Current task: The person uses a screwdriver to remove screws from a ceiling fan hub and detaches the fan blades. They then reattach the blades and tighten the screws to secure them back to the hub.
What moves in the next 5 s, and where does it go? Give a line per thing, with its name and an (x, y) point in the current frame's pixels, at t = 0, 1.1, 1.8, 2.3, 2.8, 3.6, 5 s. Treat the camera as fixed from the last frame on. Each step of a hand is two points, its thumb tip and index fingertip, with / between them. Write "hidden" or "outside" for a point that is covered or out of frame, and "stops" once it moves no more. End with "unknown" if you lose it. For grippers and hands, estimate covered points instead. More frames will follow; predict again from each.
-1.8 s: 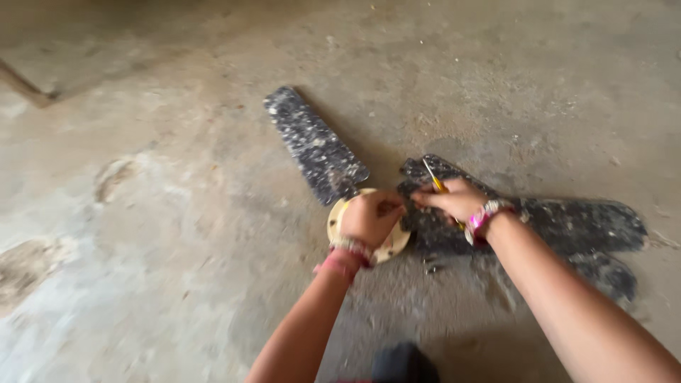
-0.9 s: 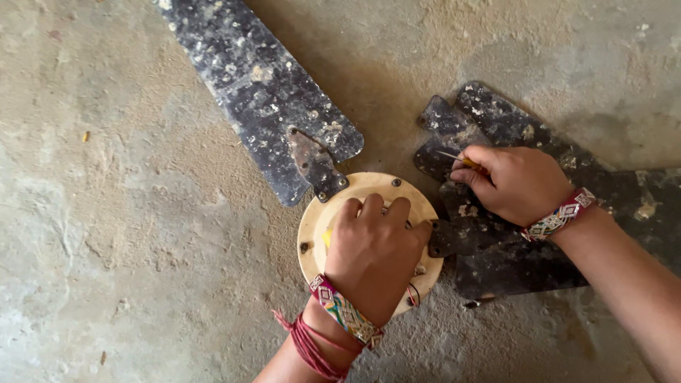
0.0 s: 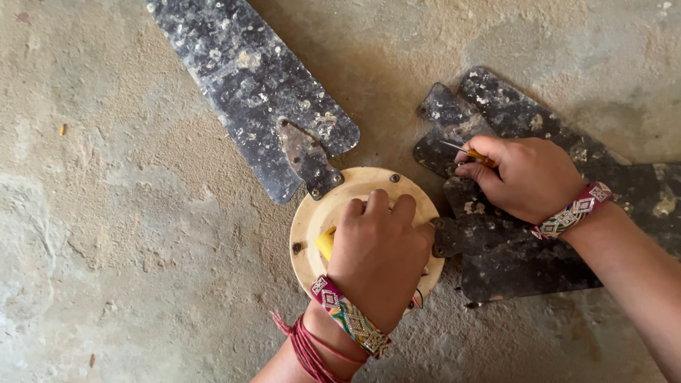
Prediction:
yellow-handled screwdriver: (477, 156) (467, 198) (452, 215) (445, 218) (449, 223) (449, 221) hidden
right hand: (467, 167)/(466, 162) (447, 216)/(434, 204) (442, 231)/(437, 217) (456, 224)/(439, 215) (456, 230)/(442, 219) (447, 232)/(444, 218) (459, 213)/(463, 207)

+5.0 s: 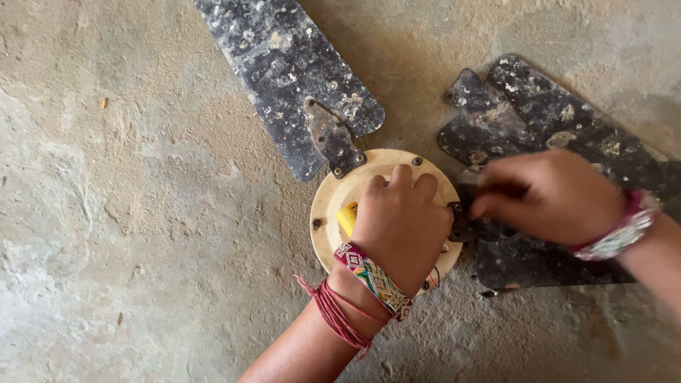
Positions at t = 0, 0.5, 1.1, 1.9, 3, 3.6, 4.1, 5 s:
yellow-handled screwdriver: hidden (578, 81) (594, 183) (525, 139) (515, 310) (501, 190) (498, 200) (499, 195)
left hand: (430, 234)/(426, 233) (436, 242)/(450, 228) (425, 216)/(448, 210) (430, 229)/(452, 216) (423, 229)/(444, 217) (423, 221)/(439, 214) (420, 223)/(436, 215) (424, 218)/(428, 213)
right hand: (484, 200)/(488, 195) (571, 102)/(558, 70) (593, 197)/(577, 168) (503, 149)/(501, 139) (492, 298)/(487, 286) (481, 203)/(464, 187) (477, 205)/(465, 197) (485, 211)/(480, 187)

